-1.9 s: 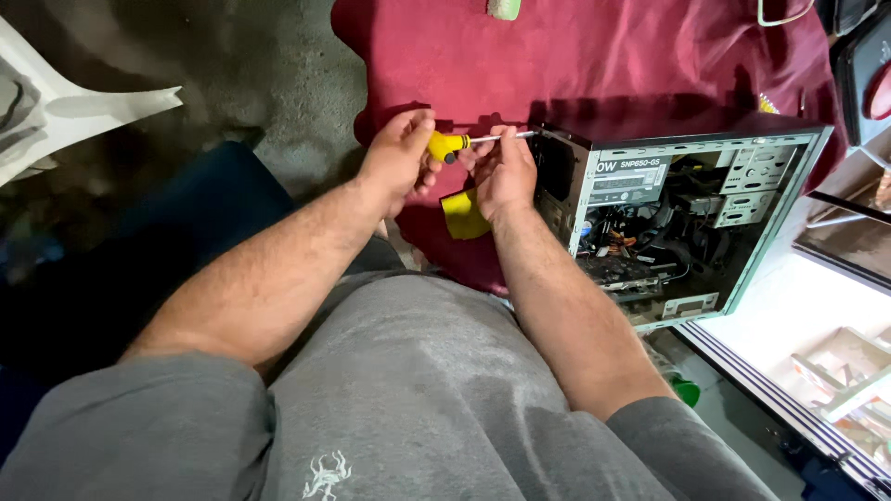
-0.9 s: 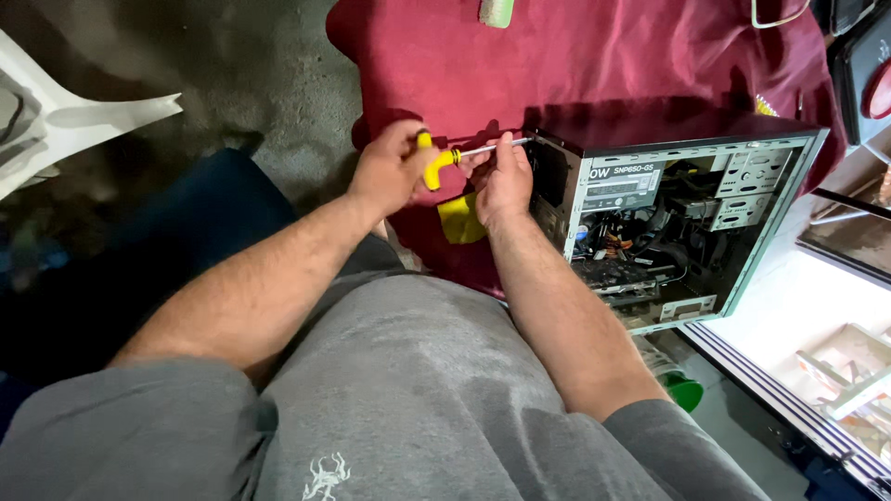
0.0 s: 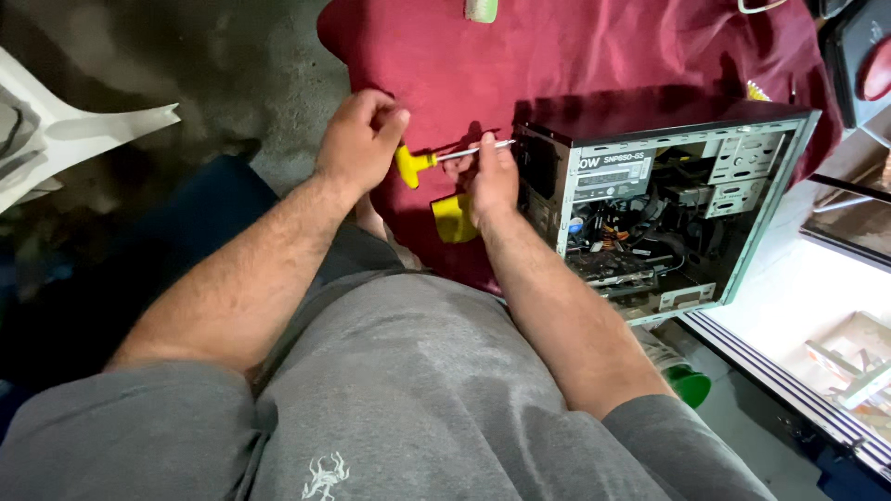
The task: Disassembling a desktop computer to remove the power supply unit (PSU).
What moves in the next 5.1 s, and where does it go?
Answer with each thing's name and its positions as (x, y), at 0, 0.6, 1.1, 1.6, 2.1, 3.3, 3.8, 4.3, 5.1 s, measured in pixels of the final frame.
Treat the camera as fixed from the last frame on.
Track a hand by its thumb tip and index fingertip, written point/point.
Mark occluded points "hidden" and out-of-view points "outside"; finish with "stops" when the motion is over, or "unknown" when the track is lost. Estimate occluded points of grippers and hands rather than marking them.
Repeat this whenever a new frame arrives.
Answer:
yellow T-handle screwdriver: (429, 160) (529, 301) (573, 321) (569, 322) (565, 315) (570, 310) (571, 310) (574, 310) (587, 309)
left hand: (411, 119)/(402, 117) (522, 137)/(522, 123) (522, 132)/(525, 122) (521, 139)/(524, 128) (527, 143)/(519, 139) (531, 144)/(529, 133) (513, 136)/(510, 141) (505, 103)/(509, 95) outside
right hand: (491, 136)/(474, 150) (601, 290)/(571, 293) (657, 319)/(620, 314) (655, 318)/(618, 315) (653, 310)/(616, 307) (659, 302)/(621, 304) (659, 302)/(621, 302) (661, 305)/(624, 304) (659, 311)/(632, 312)

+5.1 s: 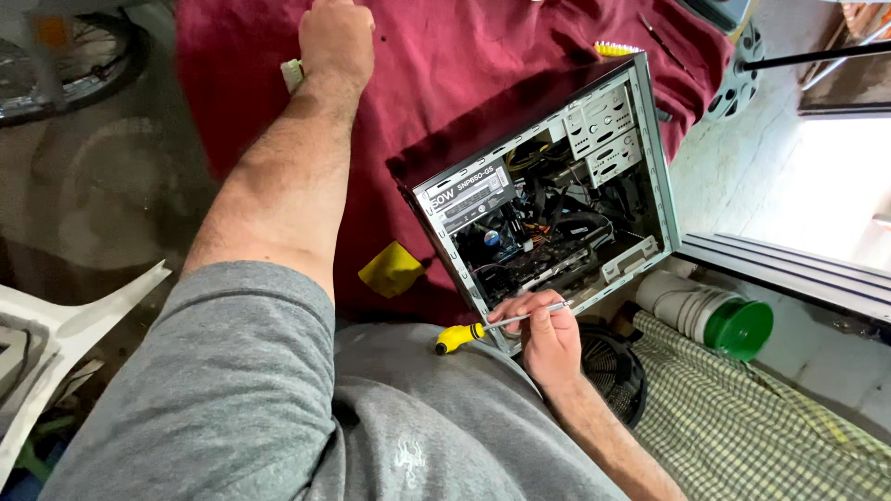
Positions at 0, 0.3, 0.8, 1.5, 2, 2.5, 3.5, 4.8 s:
yellow T-handle screwdriver: (476, 330) (455, 326) (360, 282) (348, 266) (340, 252) (346, 252) (343, 254) (348, 247)
left hand: (361, 35)/(360, 36) (355, 107)/(356, 112) (339, 350)/(330, 300) (322, 298)/(318, 281) (315, 281)/(303, 265) (312, 256)/(311, 250) (317, 278)/(301, 253) (305, 256)/(321, 256)
right hand: (539, 306)/(522, 314) (514, 291)/(496, 301) (396, 233)/(377, 252) (400, 211)/(380, 222) (404, 208)/(384, 214) (401, 211)/(383, 217) (397, 207)/(384, 212) (390, 210)/(380, 213)

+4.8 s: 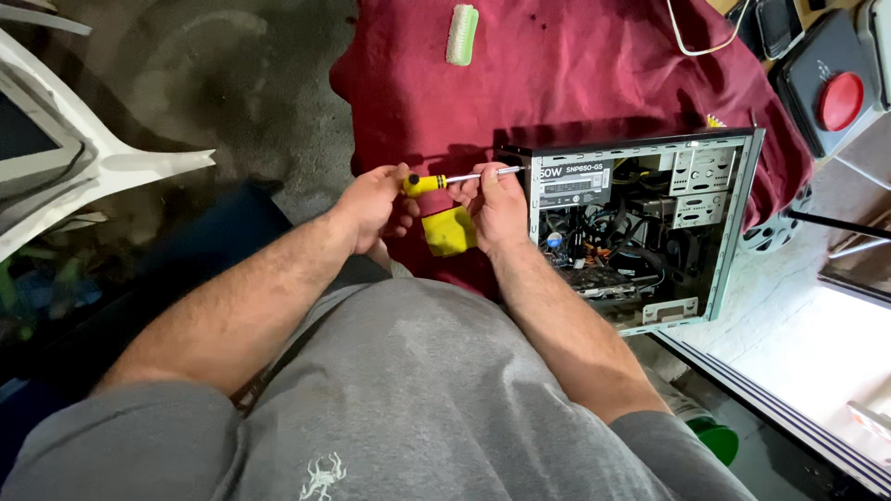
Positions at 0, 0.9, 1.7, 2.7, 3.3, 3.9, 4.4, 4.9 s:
left hand: (406, 168)/(414, 178) (418, 191)/(415, 165) (407, 171)/(408, 161) (416, 180)/(409, 159) (431, 214)/(415, 162) (424, 214)/(433, 169) (420, 181)/(409, 148) (405, 174)/(409, 173)

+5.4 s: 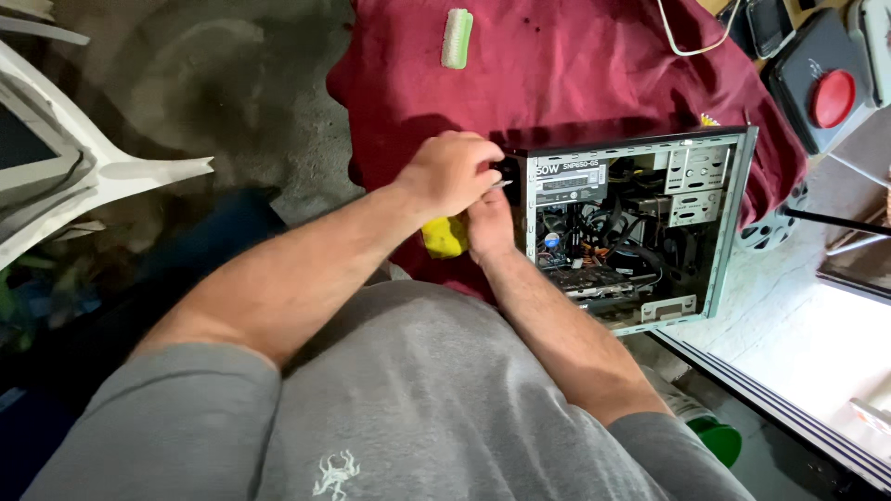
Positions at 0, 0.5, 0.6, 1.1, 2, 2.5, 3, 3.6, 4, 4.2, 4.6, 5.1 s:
yellow T-handle screwdriver: (498, 184) (456, 256) (463, 264) (501, 282) (526, 284) (550, 285) (438, 241) (427, 217) (428, 210) (429, 209) (430, 210) (428, 203)
left hand: (495, 167)/(500, 151) (439, 145)/(442, 138) (405, 153)/(406, 144) (426, 218)/(422, 220) (503, 85)/(496, 97) (527, 50)/(532, 50) (415, 242)/(439, 200) (413, 230)/(419, 208) (417, 221)/(419, 201) (414, 215)/(415, 197) (412, 207)/(405, 196) (414, 196)/(400, 185)
right hand: (466, 185)/(463, 195) (471, 255)/(471, 255) (482, 267)/(484, 266) (541, 287)/(541, 288) (565, 296)/(564, 297) (587, 303)/(586, 307) (481, 227)/(469, 238) (462, 200)/(455, 209) (465, 199)/(458, 208) stops

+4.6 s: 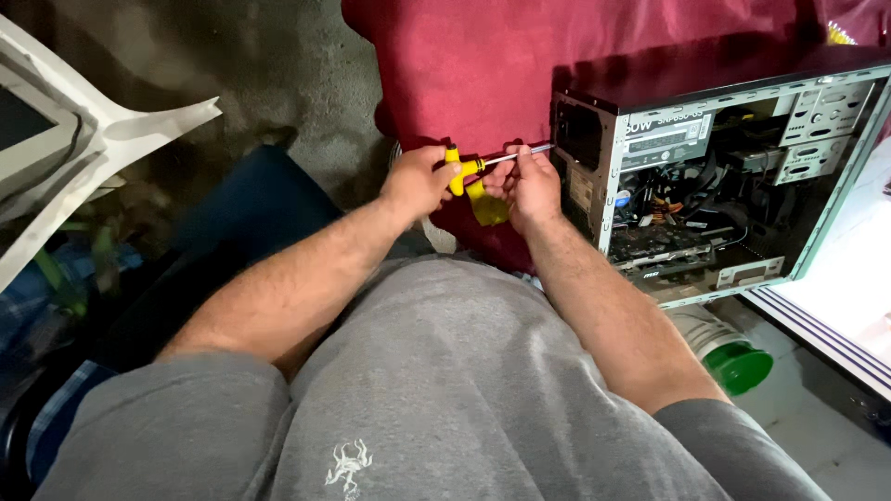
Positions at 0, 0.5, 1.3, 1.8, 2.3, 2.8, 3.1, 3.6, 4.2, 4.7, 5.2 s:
left hand: (459, 165)/(448, 148) (467, 159)/(446, 140) (462, 187)/(451, 157) (466, 186)/(445, 138) (457, 160)/(444, 181) (456, 156)/(445, 143) (469, 188)/(452, 151) (463, 192)/(445, 155) (461, 197)/(449, 157) (470, 183)/(450, 140) (467, 164)/(444, 165)

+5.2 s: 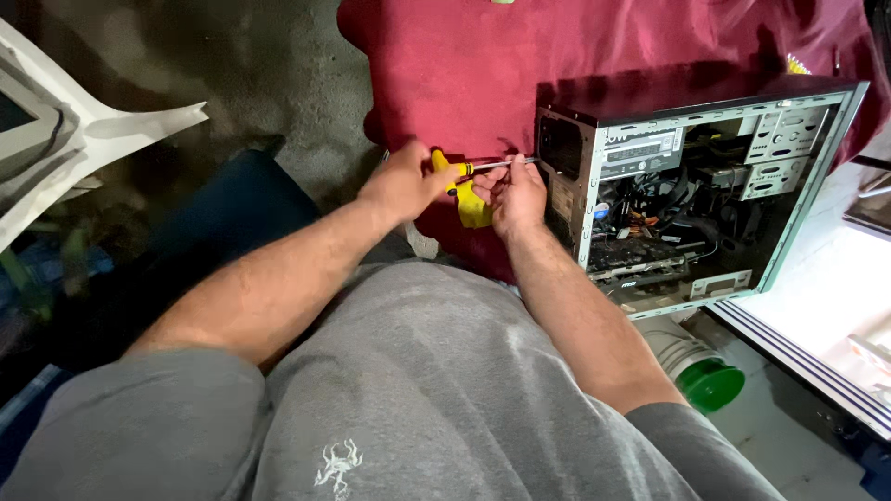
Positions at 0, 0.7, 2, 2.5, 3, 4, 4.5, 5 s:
yellow T-handle screwdriver: (464, 170) (464, 166) (466, 164) (451, 137) (454, 125) stops
left hand: (458, 174)/(435, 174) (456, 185)/(440, 144) (462, 167)/(448, 161) (435, 125)/(421, 128) (538, 175)/(536, 156) (542, 163)/(536, 166) (540, 166)/(528, 163) (540, 160)/(532, 157)
right hand: (521, 157)/(509, 160) (521, 153)/(508, 160) (512, 152)/(494, 164) (494, 236)/(492, 218) (625, 196)/(658, 164) (628, 187)/(685, 138) (620, 186)/(686, 117) (628, 186)/(677, 142)

